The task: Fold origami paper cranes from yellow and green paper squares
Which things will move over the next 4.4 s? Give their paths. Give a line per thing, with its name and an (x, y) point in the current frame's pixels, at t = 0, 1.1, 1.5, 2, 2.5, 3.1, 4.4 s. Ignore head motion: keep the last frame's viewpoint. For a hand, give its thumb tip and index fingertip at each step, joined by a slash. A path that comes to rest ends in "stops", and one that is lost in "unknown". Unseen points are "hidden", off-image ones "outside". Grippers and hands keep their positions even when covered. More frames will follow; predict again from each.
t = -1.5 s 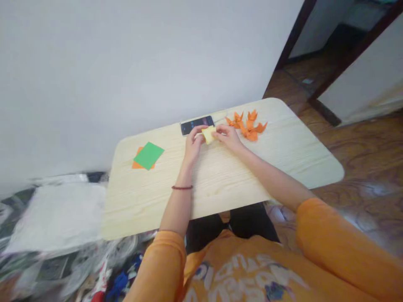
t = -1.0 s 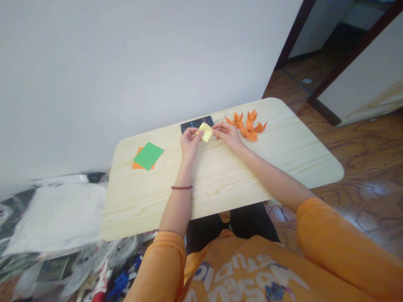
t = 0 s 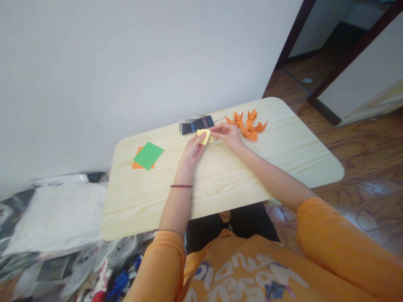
left hand: (206, 133)/(207, 131) (209, 133)/(207, 132) (209, 133)/(208, 132) (210, 134)/(210, 134) (211, 135)/(209, 136) (208, 132)/(207, 133) (205, 132)/(199, 133)

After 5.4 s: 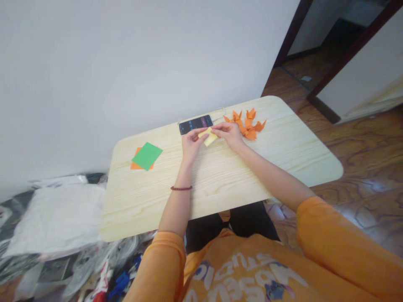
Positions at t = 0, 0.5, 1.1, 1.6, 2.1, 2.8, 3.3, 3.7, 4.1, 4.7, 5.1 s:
folded yellow origami paper: (209, 137) (209, 137) (210, 137) (203, 133) (203, 133) (205, 134) (208, 136) (209, 135) (205, 134) (210, 126) (210, 127)
left hand: (209, 135)/(206, 129) (210, 134)/(207, 129) (211, 135)/(208, 129) (203, 131)/(199, 124) (202, 130)/(199, 125) (205, 131)/(201, 126) (209, 133)/(201, 123) (205, 130)/(200, 126) (199, 130)/(196, 127) (211, 133)/(203, 123) (210, 134)/(204, 132)

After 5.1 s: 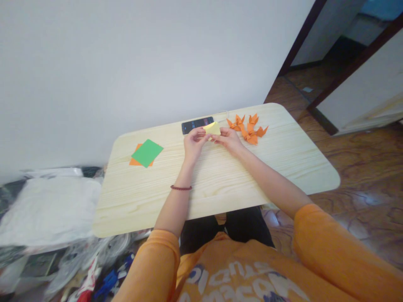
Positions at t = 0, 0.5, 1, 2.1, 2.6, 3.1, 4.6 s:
folded yellow origami paper: (212, 129) (214, 135) (215, 132) (215, 134) stops
right hand: (210, 137)/(213, 135) (215, 130)/(218, 130) (217, 127)/(219, 127) (215, 131)/(217, 127) (212, 134)/(214, 131) (211, 135)/(213, 132) (214, 130)/(216, 124)

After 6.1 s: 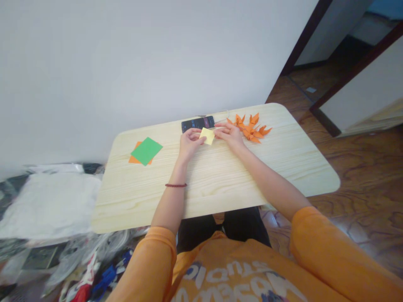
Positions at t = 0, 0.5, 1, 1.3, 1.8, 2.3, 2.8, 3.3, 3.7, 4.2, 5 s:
folded yellow origami paper: (207, 136) (211, 132) (212, 129) (212, 127) (209, 126) (210, 129) (209, 134) (208, 135) (208, 133) (208, 137) (209, 138)
left hand: (207, 138)/(202, 133) (203, 137)/(205, 129) (206, 133)/(205, 131) (205, 130)/(207, 131) (202, 129)/(203, 130) (207, 129)/(208, 131) (209, 134)/(208, 133) (207, 134)/(207, 134) (205, 133)/(206, 133) (209, 133)/(209, 134) (210, 132)/(208, 134)
right hand: (214, 132)/(216, 126) (216, 129)/(220, 128) (216, 129)/(217, 123) (215, 130)/(215, 119) (216, 130)/(213, 122) (214, 132)/(213, 133) (215, 138)/(209, 138) (215, 138)/(209, 139) (214, 129)/(214, 128) (211, 135)/(218, 130) (210, 139)/(213, 136)

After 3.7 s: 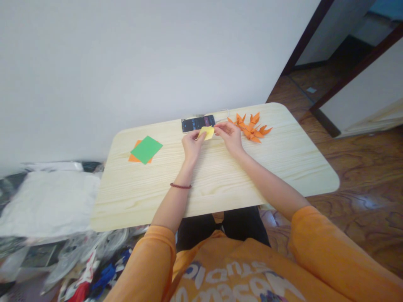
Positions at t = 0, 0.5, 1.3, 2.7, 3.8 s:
folded yellow origami paper: (208, 133) (209, 137) (209, 138) (208, 143) (207, 143)
right hand: (214, 128)/(215, 128) (211, 134)/(218, 129) (210, 139)/(213, 135) (208, 144)/(210, 142) (208, 143)/(209, 143)

